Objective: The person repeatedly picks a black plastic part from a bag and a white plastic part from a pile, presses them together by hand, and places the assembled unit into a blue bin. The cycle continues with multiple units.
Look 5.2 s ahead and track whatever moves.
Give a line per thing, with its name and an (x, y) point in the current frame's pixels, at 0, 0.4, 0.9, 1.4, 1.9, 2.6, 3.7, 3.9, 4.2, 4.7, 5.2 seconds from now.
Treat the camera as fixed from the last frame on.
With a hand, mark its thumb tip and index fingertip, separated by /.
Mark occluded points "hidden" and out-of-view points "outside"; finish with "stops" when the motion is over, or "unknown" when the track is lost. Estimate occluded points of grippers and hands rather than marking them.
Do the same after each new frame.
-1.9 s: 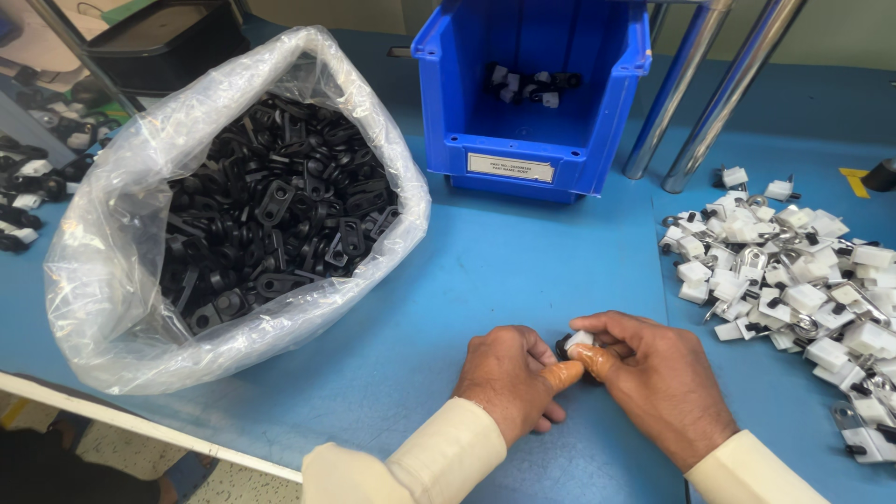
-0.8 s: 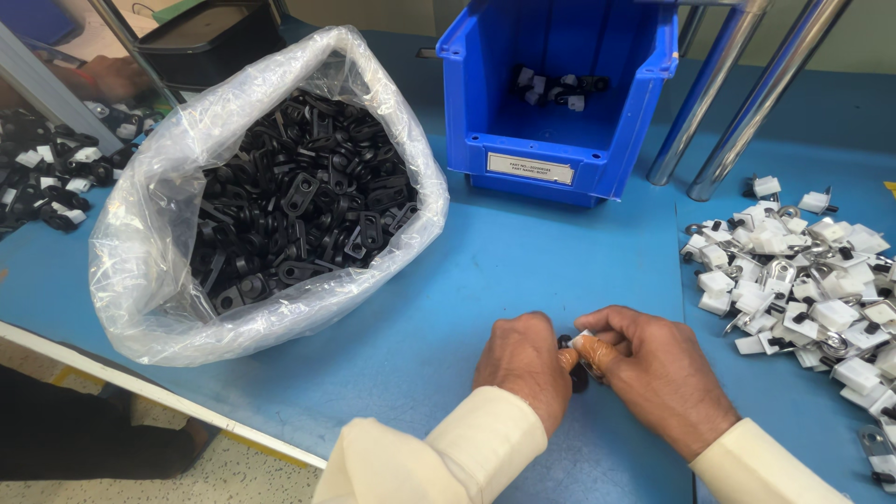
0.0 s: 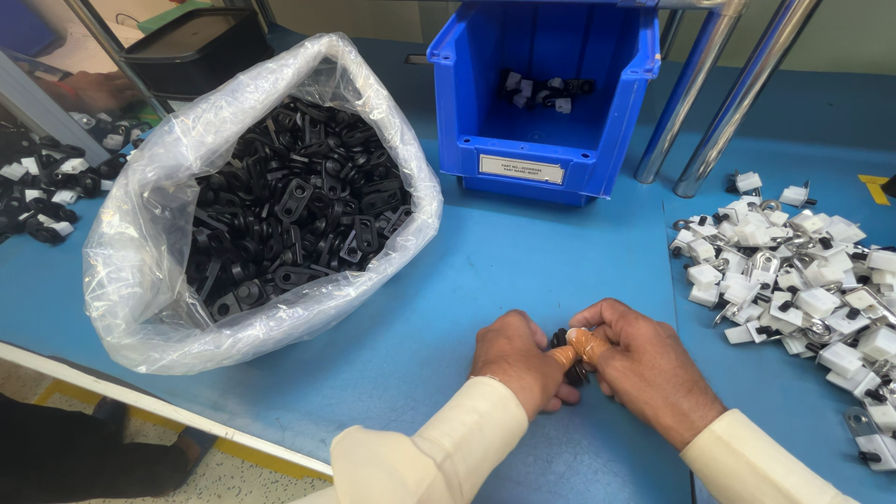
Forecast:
black plastic part: (568, 358) (566, 349) (555, 339) (565, 345) (554, 336) (554, 328) (576, 348) (585, 351) (587, 333) (579, 354) (591, 341)
white plastic part with metal tab: (575, 337) (578, 348) (565, 343) (565, 346) (555, 337) (559, 324) (579, 350) (589, 356) (587, 336) (581, 359) (591, 345)
left hand: (567, 354)/(543, 343) (566, 370)/(574, 344) (571, 365)/(554, 330) (572, 370)/(569, 325) (562, 355)/(557, 323) (569, 341)/(552, 310) (574, 367)/(570, 343) (581, 366)/(571, 357) (586, 353)/(577, 353) (595, 372)/(575, 361) (601, 361)/(588, 361)
right hand: (572, 335)/(575, 338) (579, 325)/(575, 337) (585, 323)/(580, 340) (590, 342)/(585, 360) (585, 354)/(575, 343) (599, 324)/(584, 340) (600, 321)/(593, 342) (625, 308)/(600, 334) (601, 337)/(594, 350) (593, 333)/(593, 355) (626, 321)/(609, 351)

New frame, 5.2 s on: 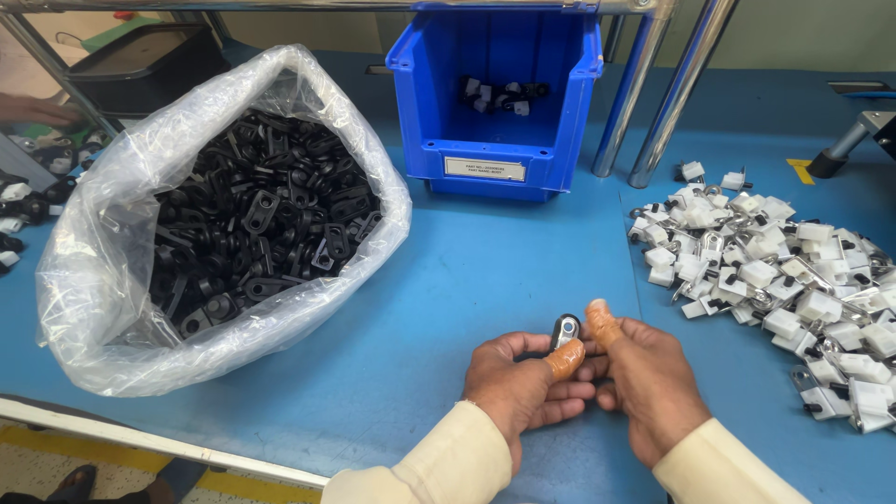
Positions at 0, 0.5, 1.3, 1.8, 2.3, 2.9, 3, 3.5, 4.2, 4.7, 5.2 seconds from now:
black plastic part: (566, 329) (569, 327) (561, 325) (582, 349) (575, 345) (580, 338) (584, 341) (573, 342) (524, 214) (487, 116) (487, 116)
white plastic part with metal tab: (566, 333) (569, 330) (562, 325) (585, 350) (578, 348) (582, 340) (585, 342) (574, 338) (496, 123) hidden hidden
left hand: (576, 347)/(564, 349) (573, 345)/(567, 349) (563, 333)/(571, 348) (589, 362)/(571, 364) (590, 358)/(570, 362) (584, 350)/(571, 360) (588, 350)/(572, 357) (562, 361)/(564, 334) (421, 321)/(419, 305) (459, 313)/(461, 298) (444, 334)/(448, 318)
right hand: (596, 307)/(583, 338) (603, 303)/(586, 336) (602, 310)/(581, 340) (599, 309)/(597, 319) (589, 330)/(584, 338) (608, 355)/(597, 324) (622, 335)/(611, 314) (604, 324)/(591, 332) (577, 259)/(574, 245) (657, 296)/(660, 277) (660, 243)/(669, 230)

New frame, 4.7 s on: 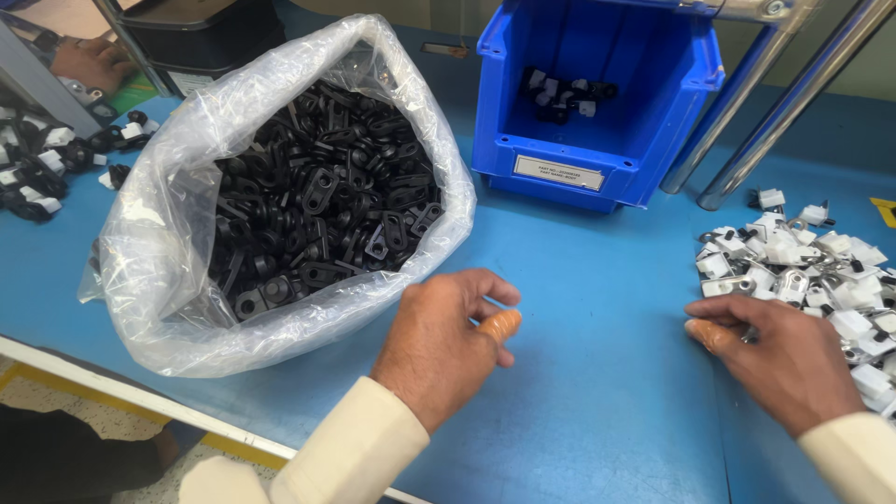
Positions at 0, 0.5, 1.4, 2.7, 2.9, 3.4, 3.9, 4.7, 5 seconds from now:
black plastic part: hidden hidden hidden (598, 389) (598, 387) (587, 365) (582, 358) (588, 367) (586, 368)
white plastic part with metal tab: hidden hidden (631, 349) (610, 356) (608, 357) (598, 363) (596, 355) (595, 347) (599, 344)
left hand: (510, 322)/(511, 305) (491, 341)/(494, 324) (429, 213)/(408, 206) (576, 360)/(573, 380) (578, 359)/(573, 379) (578, 360)/(566, 354) (581, 388)/(569, 378) (584, 363)/(568, 367) (598, 371)/(584, 345)
right hand: (704, 324)/(708, 304) (715, 270)/(726, 257) (621, 356)/(638, 333) (607, 371)/(619, 342) (606, 371)/(618, 345) (594, 373)/(601, 351) (599, 362)/(594, 336) (598, 354)/(597, 332) (597, 347)/(592, 332)

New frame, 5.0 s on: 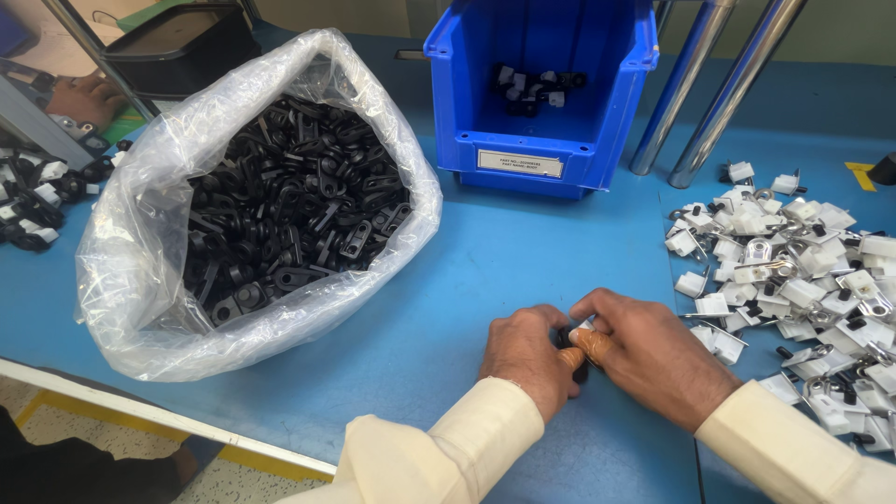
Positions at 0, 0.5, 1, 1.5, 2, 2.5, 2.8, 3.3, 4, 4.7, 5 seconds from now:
black plastic part: (570, 353) (563, 343) (563, 338) (574, 352) (547, 334) (559, 334) (550, 333) (554, 324) (545, 324) (561, 350) (571, 342)
white plastic part with metal tab: (582, 329) (577, 343) (577, 335) (578, 340) (558, 331) (562, 334) (553, 331) (556, 326) (543, 327) (573, 343) (585, 343)
left hand: (581, 355)/(568, 331) (591, 365)/(564, 333) (577, 355)/(563, 364) (573, 353)/(576, 372) (569, 351)/(560, 362) (578, 357)/(570, 328) (567, 349)/(552, 323) (570, 341)/(552, 317) (561, 338)/(536, 325) (561, 359)/(567, 344) (572, 350)/(573, 340)
right hand: (580, 332)/(577, 318) (575, 325)/(579, 338) (583, 324)/(582, 337) (578, 325)/(579, 337) (585, 321)/(577, 348) (584, 330)/(587, 350) (584, 328)/(574, 339) (591, 327)/(584, 344) (582, 335)/(571, 351) (580, 342)/(579, 359) (609, 309)/(585, 336)

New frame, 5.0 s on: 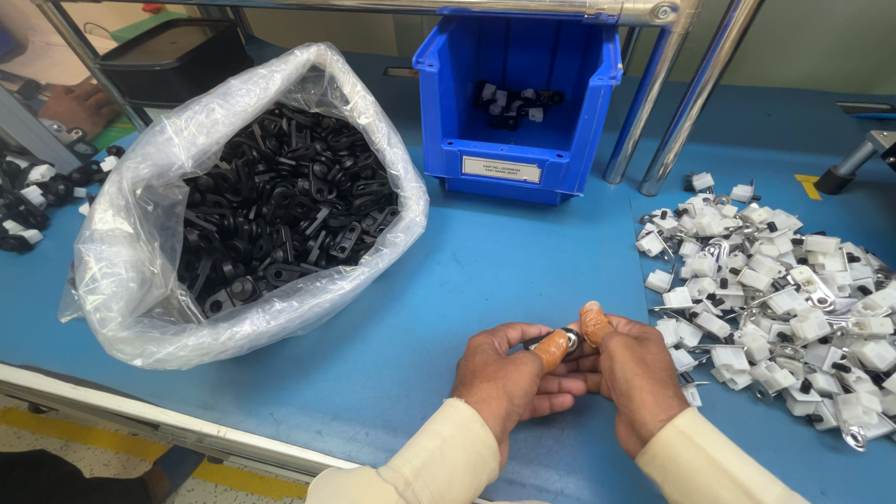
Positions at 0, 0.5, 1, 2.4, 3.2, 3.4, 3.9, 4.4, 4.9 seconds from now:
black plastic part: (552, 340) (550, 332) (560, 315) (530, 383) (532, 142) stops
white plastic part with metal tab: (564, 340) (553, 337) hidden (529, 369) (535, 147) stops
white plastic part with metal tab: (692, 396) (692, 396) (692, 396) (692, 396) (692, 396) (692, 396) (593, 364) (549, 341) (565, 347)
left hand: (552, 347)/(553, 338) (558, 346)/(548, 327) (561, 323)/(560, 322) (498, 373)/(490, 377) (334, 261)/(326, 244) (323, 250)/(319, 220) (322, 214)/(322, 186) (362, 251)/(369, 228) (386, 215)/(388, 205)
right hand: (587, 308)/(565, 336) (587, 313)/(575, 329) (583, 306)/(572, 328) (537, 325)/(530, 340) (794, 442)/(826, 415) (762, 470)/(786, 427) (635, 392)/(640, 364) (576, 375)/(591, 337) (594, 379)/(614, 345)

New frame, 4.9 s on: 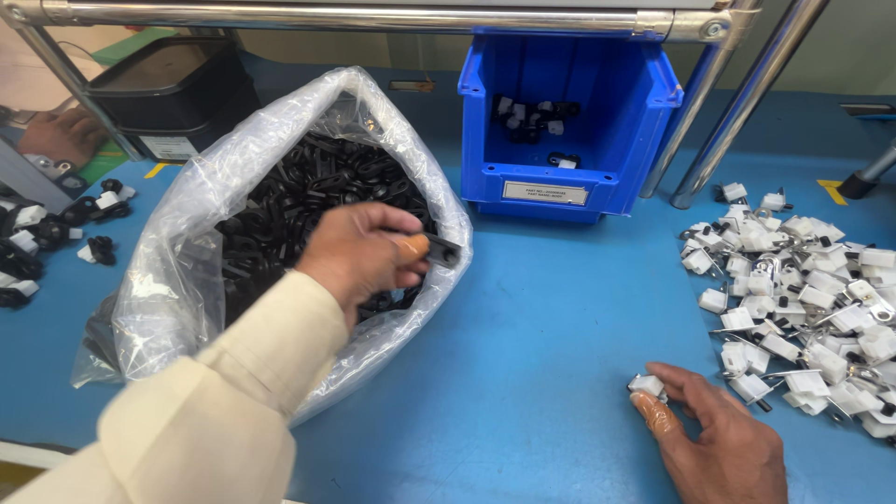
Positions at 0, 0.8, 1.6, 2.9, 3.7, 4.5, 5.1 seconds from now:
black plastic part: (440, 249) (540, 363) (563, 378) (576, 379) (580, 367) (582, 384) (581, 371)
white plastic part with metal tab: (645, 386) (641, 388) (634, 373) (616, 372) (605, 358) (608, 358) (610, 364)
left hand: (419, 243)/(419, 232) (540, 380)/(528, 372) (556, 365)/(536, 363) (568, 371)/(570, 385) (599, 389)/(572, 400) (582, 380)/(563, 365) (591, 383)/(568, 384)
right hand: (640, 400)/(657, 362) (615, 394)/(631, 362) (611, 381)/(624, 363) (594, 393)/(594, 366) (608, 367)/(591, 347) (584, 361)/(587, 352) (591, 356)/(594, 367)

